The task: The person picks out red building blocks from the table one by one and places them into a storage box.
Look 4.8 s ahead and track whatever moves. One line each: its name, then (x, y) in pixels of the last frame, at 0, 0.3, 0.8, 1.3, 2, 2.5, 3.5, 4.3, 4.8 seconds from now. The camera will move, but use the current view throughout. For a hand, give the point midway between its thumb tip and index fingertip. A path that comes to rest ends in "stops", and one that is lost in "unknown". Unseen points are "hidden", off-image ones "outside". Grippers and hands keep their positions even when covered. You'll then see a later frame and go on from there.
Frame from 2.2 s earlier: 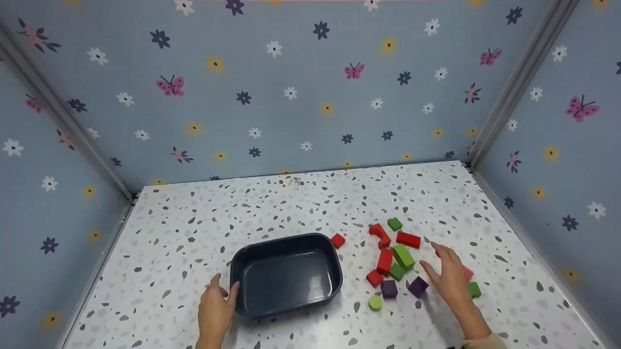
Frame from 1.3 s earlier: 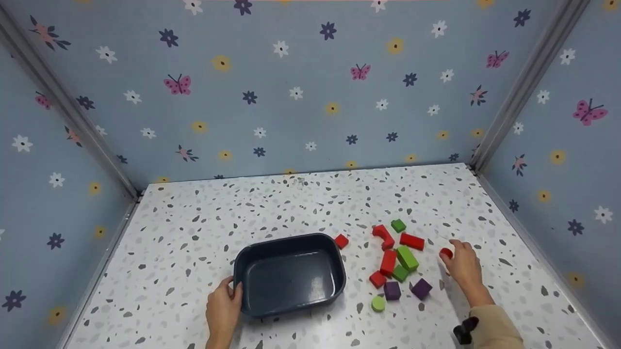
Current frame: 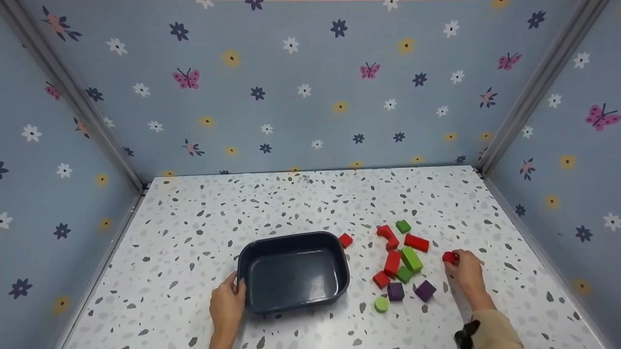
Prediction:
short red cylinder block: (449, 257) (438, 255) (422, 254) (398, 253) (362, 257) (342, 263) (320, 273) (317, 279) (316, 280)
right hand: (442, 254) (431, 251) (415, 249) (391, 250) (355, 253) (334, 260) (314, 269) stops

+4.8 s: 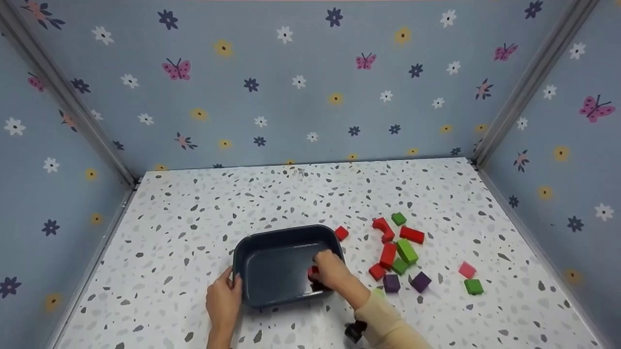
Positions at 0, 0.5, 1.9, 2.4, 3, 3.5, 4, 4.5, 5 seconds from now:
long red rectangular block: (388, 255) (388, 255) (388, 255) (388, 256) (387, 255) (387, 254) (386, 255) (380, 253) (365, 249)
right hand: (308, 266) (316, 257) (374, 251) (377, 248) (377, 246) (377, 246) (377, 247) (371, 245) (356, 243)

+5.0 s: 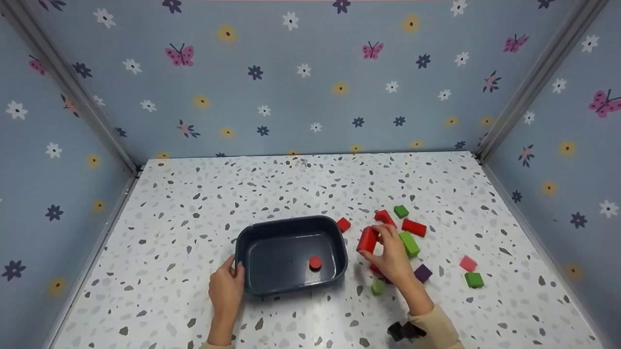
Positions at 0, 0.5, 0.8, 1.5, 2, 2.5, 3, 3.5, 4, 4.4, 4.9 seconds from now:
long red rectangular block: (368, 240) (345, 236) (329, 238) (306, 247) (298, 258) (296, 265) stops
right hand: (359, 234) (336, 231) (322, 231) (298, 239) (288, 250) (286, 257) (286, 261) (287, 262) (290, 254) (300, 250) (325, 247)

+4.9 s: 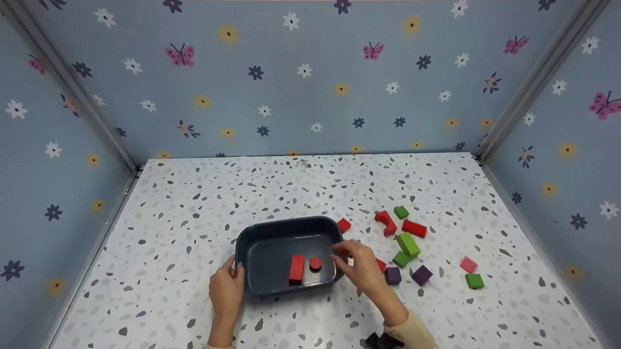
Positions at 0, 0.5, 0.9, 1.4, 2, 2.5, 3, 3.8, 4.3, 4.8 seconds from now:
red cube block: (381, 265) (381, 265) (381, 265) (381, 265) (375, 265) (375, 264) (373, 262) (360, 256) (350, 252) (338, 248)
right hand: (325, 248) (346, 247) (358, 248) (364, 253) (363, 259) (365, 261) (363, 257) (349, 250) (338, 246) (327, 241)

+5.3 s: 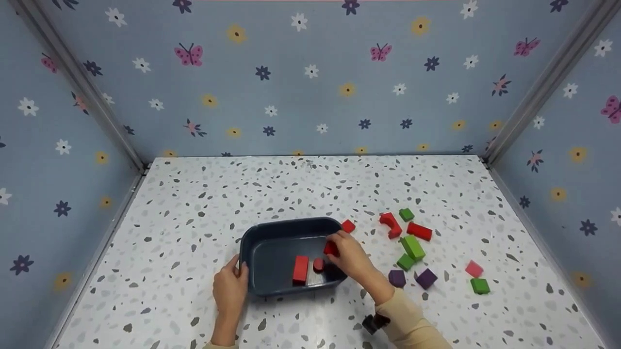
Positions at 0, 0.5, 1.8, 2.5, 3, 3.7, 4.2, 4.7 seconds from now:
red cube block: (331, 248) (325, 248) (322, 256) (321, 258) (321, 257) (328, 254) stops
right hand: (320, 242) (317, 241) (318, 244) (320, 244) (318, 247) (317, 244) (325, 235) (341, 228)

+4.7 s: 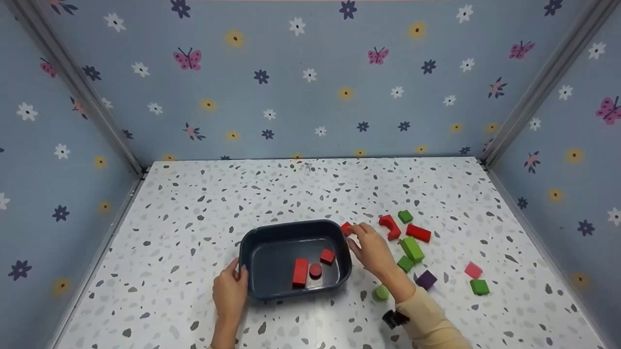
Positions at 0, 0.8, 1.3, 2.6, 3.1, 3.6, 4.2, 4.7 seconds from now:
red arch block: (391, 225) (391, 225) (391, 225) (388, 222) (388, 222) (388, 223) (378, 215) (363, 212)
right hand: (340, 230) (364, 219) (376, 218) (383, 222) (384, 222) (385, 222) (374, 213) (358, 208)

